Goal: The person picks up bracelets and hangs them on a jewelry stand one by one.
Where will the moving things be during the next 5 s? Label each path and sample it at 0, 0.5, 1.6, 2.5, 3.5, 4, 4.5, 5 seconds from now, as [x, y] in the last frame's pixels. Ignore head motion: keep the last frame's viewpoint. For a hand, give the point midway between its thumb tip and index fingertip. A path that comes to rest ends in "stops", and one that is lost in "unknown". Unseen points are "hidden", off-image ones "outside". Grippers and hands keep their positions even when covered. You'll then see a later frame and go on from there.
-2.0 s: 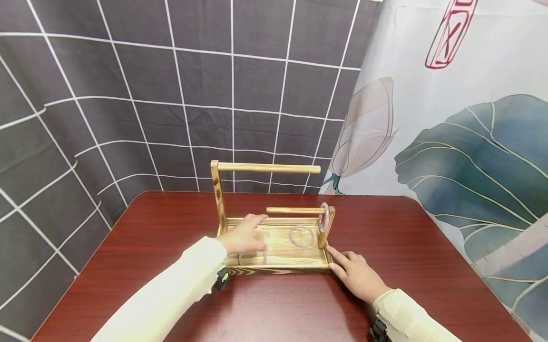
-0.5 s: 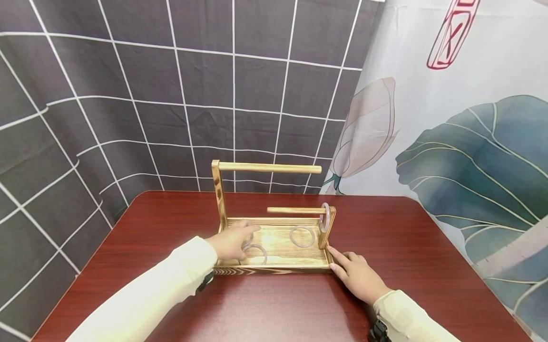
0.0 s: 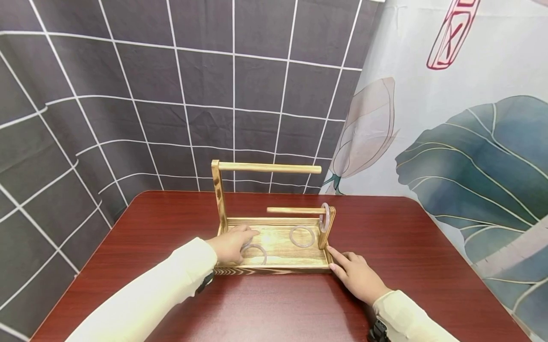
pale lilac translucent bangle: [253, 256] [253, 256] [253, 256] [252, 255] [254, 253] [254, 252] [253, 249] [250, 243]

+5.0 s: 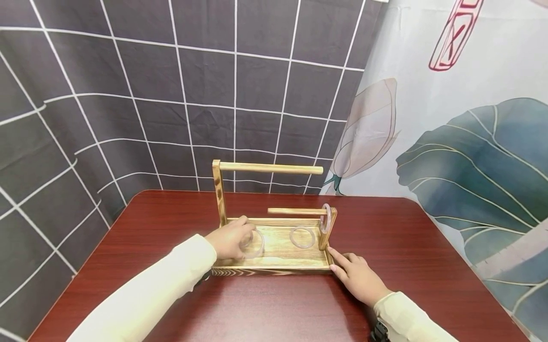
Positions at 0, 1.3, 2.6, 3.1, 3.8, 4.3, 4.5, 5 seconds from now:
pale lilac translucent bangle: [251, 243] [249, 231] [251, 220] [252, 218] [255, 218] [258, 218] stops
left hand: [252, 245] [251, 232] [254, 224] [255, 222] [258, 220] [262, 221] stops

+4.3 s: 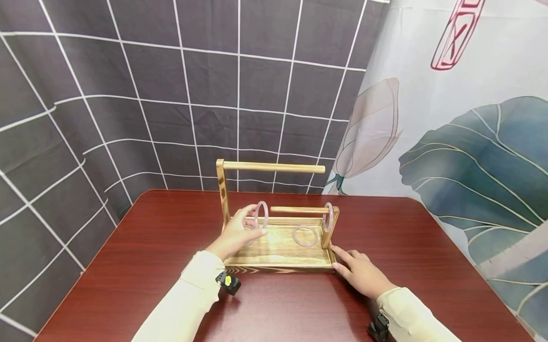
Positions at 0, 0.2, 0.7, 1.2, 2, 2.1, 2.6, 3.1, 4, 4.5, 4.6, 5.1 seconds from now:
pale lilac translucent bangle: [261, 217] [262, 216] [265, 215] [266, 214] [273, 215] [274, 215] [279, 214] [282, 215] [291, 214] [297, 215] [298, 215] [303, 215]
left hand: [265, 219] [265, 218] [268, 218] [270, 217] [277, 218] [278, 218] [282, 218] [286, 220] [295, 221] [302, 222] [302, 222] [307, 222]

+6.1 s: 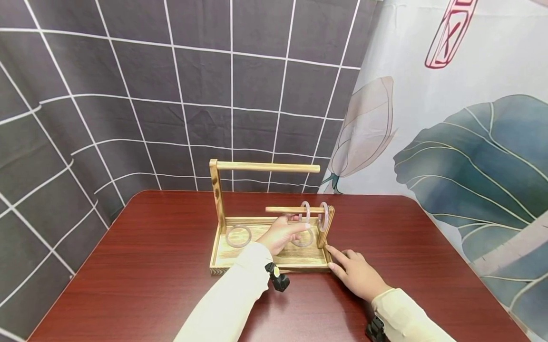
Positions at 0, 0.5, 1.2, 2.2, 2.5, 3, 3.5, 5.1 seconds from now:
left hand: [309, 222] [312, 222] [313, 222] [315, 224] [315, 224] [316, 224] [318, 225] [296, 229]

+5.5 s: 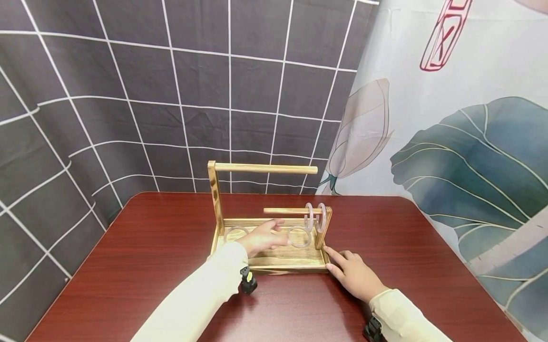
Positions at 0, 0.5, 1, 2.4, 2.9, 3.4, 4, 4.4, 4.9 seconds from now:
left hand: [291, 233] [285, 235] [276, 238] [252, 234] [251, 234] [250, 237] [248, 241] [248, 242] [246, 246]

